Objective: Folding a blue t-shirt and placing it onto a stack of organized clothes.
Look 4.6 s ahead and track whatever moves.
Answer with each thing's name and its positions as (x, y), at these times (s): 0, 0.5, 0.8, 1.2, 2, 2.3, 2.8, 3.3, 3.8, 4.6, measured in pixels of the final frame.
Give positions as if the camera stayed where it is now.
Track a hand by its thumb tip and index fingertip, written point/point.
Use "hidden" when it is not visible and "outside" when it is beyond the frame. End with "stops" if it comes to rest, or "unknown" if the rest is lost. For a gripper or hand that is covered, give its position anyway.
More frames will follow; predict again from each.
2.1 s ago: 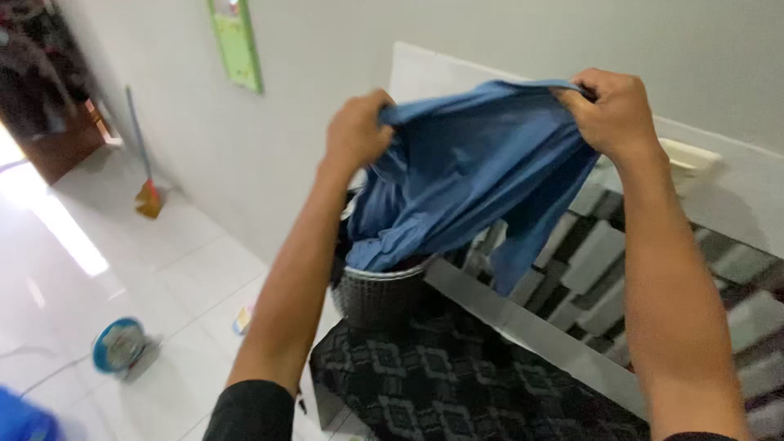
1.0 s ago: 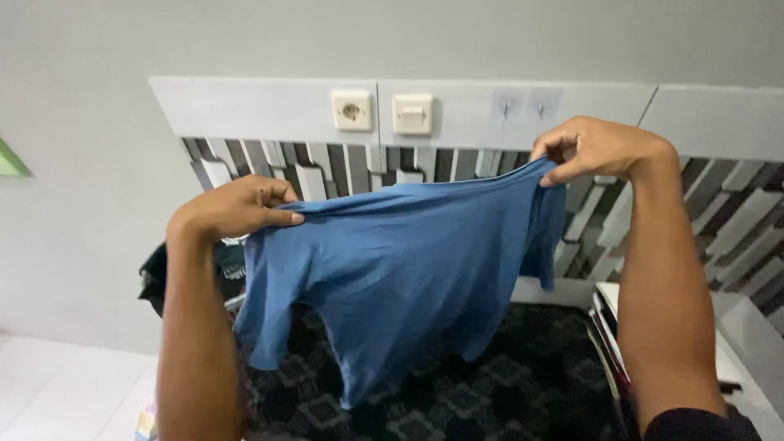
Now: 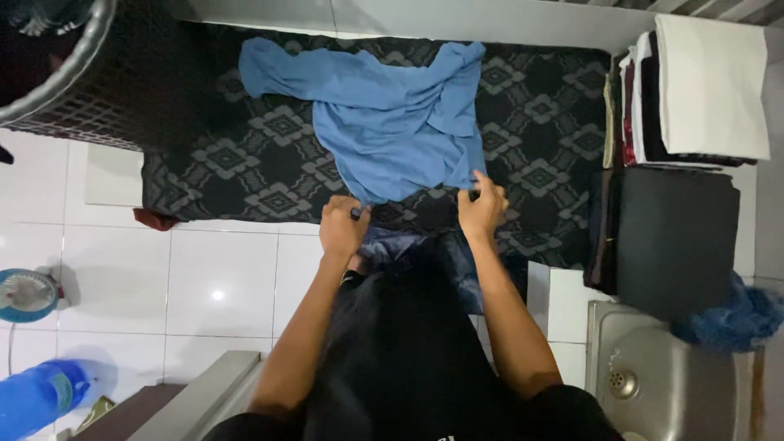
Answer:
blue t-shirt: (398, 126) (403, 144) (399, 142) (392, 107) outside hidden outside (395, 125) (416, 185) (408, 134)
left hand: (370, 209)/(359, 208) (312, 182)/(317, 176) (309, 192)/(303, 181) (220, 114)/(218, 104) unknown
right hand: (466, 190)/(476, 172) (524, 184)/(527, 172) (515, 189)/(525, 170) (597, 107)/(597, 80) unknown

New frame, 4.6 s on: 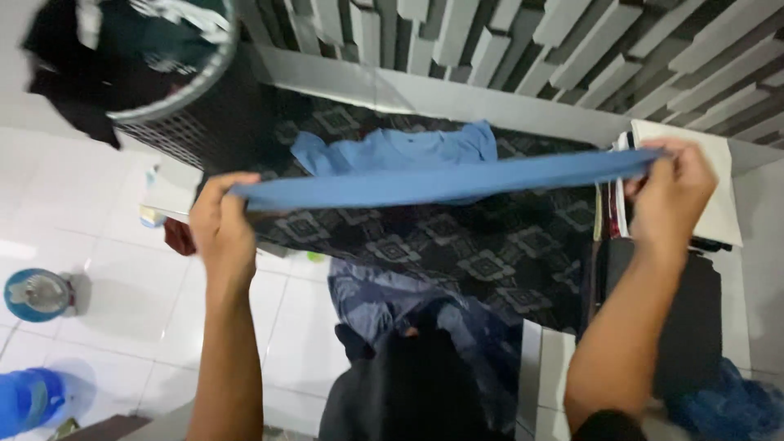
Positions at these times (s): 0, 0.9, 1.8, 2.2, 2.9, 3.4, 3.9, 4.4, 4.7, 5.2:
blue t-shirt: (410, 178) (376, 68) (408, 272) (468, 283) (509, 134) (546, 149) (572, 175) (419, 226) (369, 230) (408, 216)
left hand: (236, 195)/(256, 180) outside (315, 416)/(321, 418) outside (272, 50)/(269, 50) (492, 174)/(476, 174) (446, 239)/(422, 230) (303, 317)/(296, 325) (266, 326)/(261, 336) (269, 329)/(265, 337)
right hand: (660, 160)/(644, 147) outside (604, 288)/(610, 270) (704, 226)/(723, 218) outside outside outside (430, 54)/(433, 41) (340, 99)/(340, 91) (292, 155)/(283, 130)

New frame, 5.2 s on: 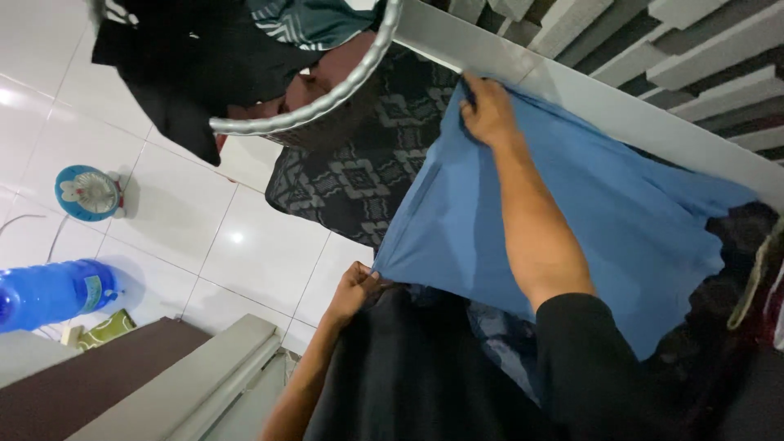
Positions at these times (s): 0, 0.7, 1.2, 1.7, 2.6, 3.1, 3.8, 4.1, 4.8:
blue t-shirt: (570, 220) (554, 231) (563, 258) (559, 247) (566, 217) (578, 220) (595, 222) (588, 220) (621, 219)
left hand: (377, 272)/(371, 277) (392, 229)/(384, 246) (390, 224)/(384, 241) (396, 233)/(387, 249) (525, 95)/(505, 77) (536, 91)/(526, 84) (536, 101)/(537, 74) (561, 132)/(563, 117) (607, 198)/(621, 169)
right hand: (462, 102)/(464, 69) (607, 365)/(624, 380) (623, 413)/(613, 423) (588, 403)/(587, 413) (709, 214)/(738, 231) (712, 216)/(734, 221) (742, 241)/(768, 228) (708, 250)/(723, 247) (701, 231)/(709, 212)

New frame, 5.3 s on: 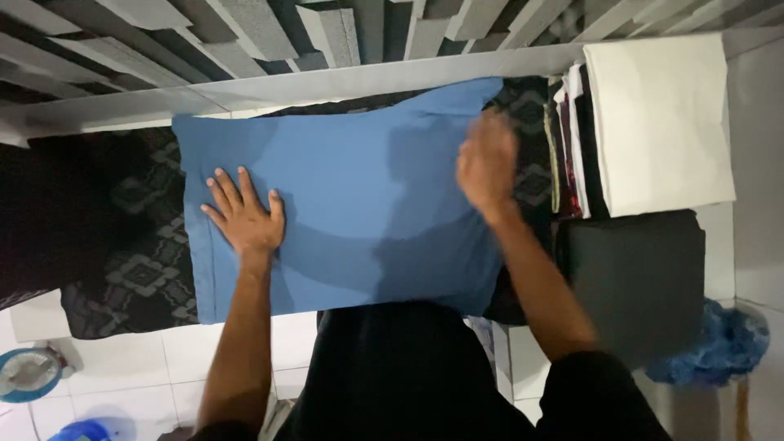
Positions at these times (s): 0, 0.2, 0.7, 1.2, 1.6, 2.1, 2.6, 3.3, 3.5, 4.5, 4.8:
blue t-shirt: (345, 206) (348, 211) (344, 208) (343, 216) (349, 218) (355, 215) (358, 210) (351, 210) (353, 207) (335, 223) (328, 242)
left hand: (276, 196)/(242, 170) (279, 197)/(245, 173) (263, 195)/(227, 175) (214, 200)/(202, 206) (221, 189)/(200, 197) (215, 172)/(196, 173) (224, 171)/(187, 165) (225, 231)/(193, 219) (213, 235)/(200, 223) (325, 254)/(312, 227) (201, 308)/(180, 285)
right hand: (462, 144)/(474, 118) (432, 157)/(425, 140) (442, 136)/(436, 107) (438, 139)/(430, 108) (441, 138)/(431, 106) (444, 132)/(433, 102) (443, 130)/(432, 102) (445, 125)/(435, 95) (448, 128)/(437, 97) (335, 256)/(323, 234) (436, 261)/(442, 238)

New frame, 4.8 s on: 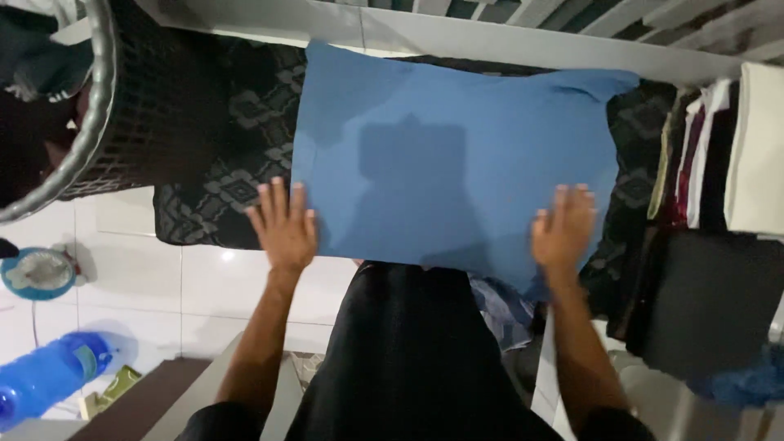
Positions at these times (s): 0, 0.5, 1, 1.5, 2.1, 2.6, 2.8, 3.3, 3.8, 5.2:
blue t-shirt: (447, 169) (450, 190) (463, 189) (476, 183) (503, 177) (506, 177) (512, 178) (507, 168) (482, 154) (468, 205)
left hand: (312, 211)/(300, 183) (423, 239)/(426, 210) (416, 217)/(410, 183) (377, 171)/(342, 152) (443, 145)/(417, 112) (437, 101)/(391, 73) (505, 147)/(509, 114) (443, 144)/(434, 112) (379, 207)/(369, 174) (309, 298)/(314, 291)
right hand: (540, 213)/(560, 186) (445, 242)/(452, 216) (505, 241)/(524, 218) (586, 178)/(607, 146) (576, 143)/(589, 114) (591, 137)/(626, 108) (507, 159)/(507, 130) (553, 166)/(576, 140) (569, 239)/(584, 213) (569, 346)/(576, 349)

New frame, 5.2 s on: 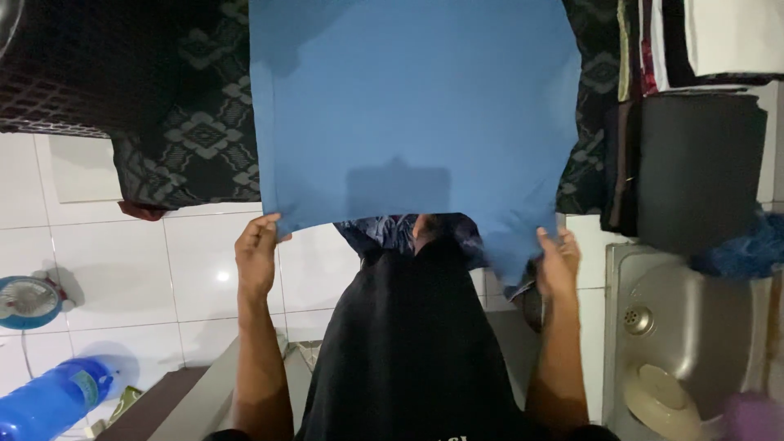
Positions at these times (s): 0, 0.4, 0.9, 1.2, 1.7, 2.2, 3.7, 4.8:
blue t-shirt: (410, 98) (405, 78) (391, 87) (392, 90) (393, 88) (386, 80) (371, 74) (394, 87)
left hand: (270, 225)/(275, 218) (249, 175)/(247, 171) (251, 123)/(239, 110) (254, 132)/(248, 124) (249, 140)/(242, 127) (243, 137)/(239, 125) (254, 143)/(213, 117) (493, 104)/(489, 102)
right hand: (541, 226)/(550, 228) (592, 151)/(595, 142) (545, 112)/(553, 105) (521, 150)/(534, 152) (538, 168)/(550, 142) (542, 165)/(547, 142) (498, 140)/(526, 110) (535, 55)/(514, 44)

